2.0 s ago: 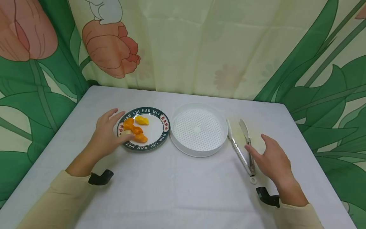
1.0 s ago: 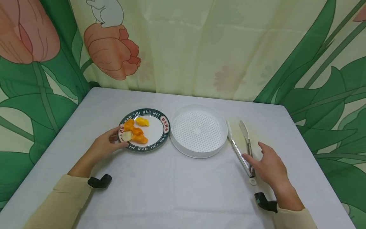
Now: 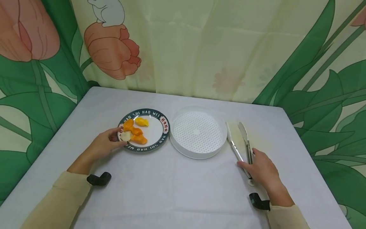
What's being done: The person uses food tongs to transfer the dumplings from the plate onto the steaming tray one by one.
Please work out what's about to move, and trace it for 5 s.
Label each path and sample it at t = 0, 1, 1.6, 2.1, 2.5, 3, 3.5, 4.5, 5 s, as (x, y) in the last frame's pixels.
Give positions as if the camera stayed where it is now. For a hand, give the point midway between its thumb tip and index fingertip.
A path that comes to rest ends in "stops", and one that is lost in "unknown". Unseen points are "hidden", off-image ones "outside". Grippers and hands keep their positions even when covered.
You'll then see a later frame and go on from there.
metal food tongs with white tips: (242, 151) (254, 140) (237, 129) (223, 130) (204, 130) (187, 131) (181, 131) (163, 132) (159, 133)
right hand: (249, 157) (262, 150) (246, 142) (232, 140) (214, 143) (201, 139) (195, 136) (174, 136) (170, 137)

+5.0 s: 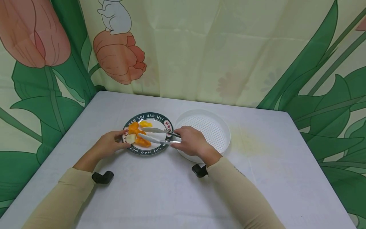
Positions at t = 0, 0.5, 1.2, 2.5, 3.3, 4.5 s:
metal food tongs with white tips: (163, 135) (161, 136) (163, 134) (211, 126) (225, 128) (213, 126)
orange dumpling: (141, 133) (141, 132) (139, 131) (184, 116) (203, 117) (196, 123)
right hand: (174, 140) (172, 140) (173, 138) (221, 132) (234, 134) (224, 132)

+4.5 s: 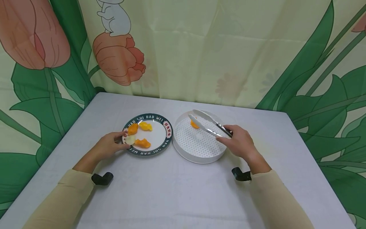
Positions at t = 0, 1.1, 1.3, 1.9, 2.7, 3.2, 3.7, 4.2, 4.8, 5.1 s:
metal food tongs with white tips: (213, 127) (174, 142) (169, 146) (163, 146) (163, 146) (166, 142) (178, 134) (196, 130) (218, 129) (223, 129)
orange dumpling: (143, 144) (143, 144) (143, 144) (143, 144) (143, 143) (145, 138) (154, 126) (170, 120) (195, 116) (201, 117)
right hand: (223, 133) (185, 148) (181, 151) (175, 151) (175, 149) (179, 147) (191, 140) (207, 138) (228, 136) (232, 137)

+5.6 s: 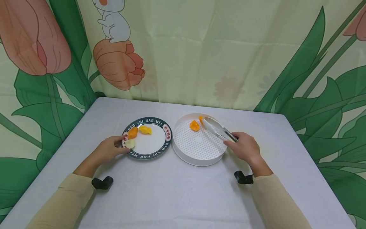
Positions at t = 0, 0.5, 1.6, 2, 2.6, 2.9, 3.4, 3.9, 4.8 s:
metal food tongs with white tips: (221, 131) (220, 132) (206, 130) (194, 131) (178, 133) (171, 134) (163, 134) stops
right hand: (230, 138) (229, 138) (216, 137) (203, 138) (188, 140) (182, 140) (175, 139) stops

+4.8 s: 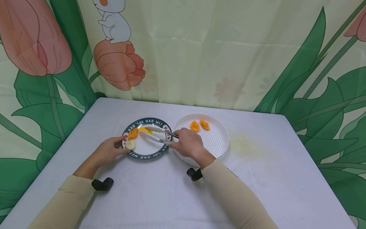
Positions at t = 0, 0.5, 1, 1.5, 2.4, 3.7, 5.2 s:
metal food tongs with white tips: (162, 135) (173, 137) (185, 133) (202, 129) (204, 134) (202, 134) (165, 144)
yellow dumpling: (145, 130) (153, 130) (164, 123) (181, 118) (184, 125) (185, 128) (185, 128)
right hand: (173, 140) (183, 143) (196, 139) (212, 137) (214, 141) (212, 140) (176, 149)

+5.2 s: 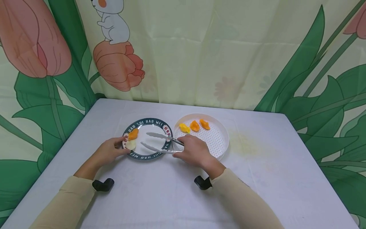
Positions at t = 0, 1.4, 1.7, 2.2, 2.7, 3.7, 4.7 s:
metal food tongs with white tips: (165, 144) (152, 145) (152, 145) (159, 141) (173, 135) (200, 134) (215, 137)
white dumpling: (130, 145) (132, 141) (132, 141) (137, 137) (149, 128) (178, 124) (195, 130)
right hand: (176, 149) (165, 151) (166, 151) (171, 147) (183, 142) (212, 142) (226, 144)

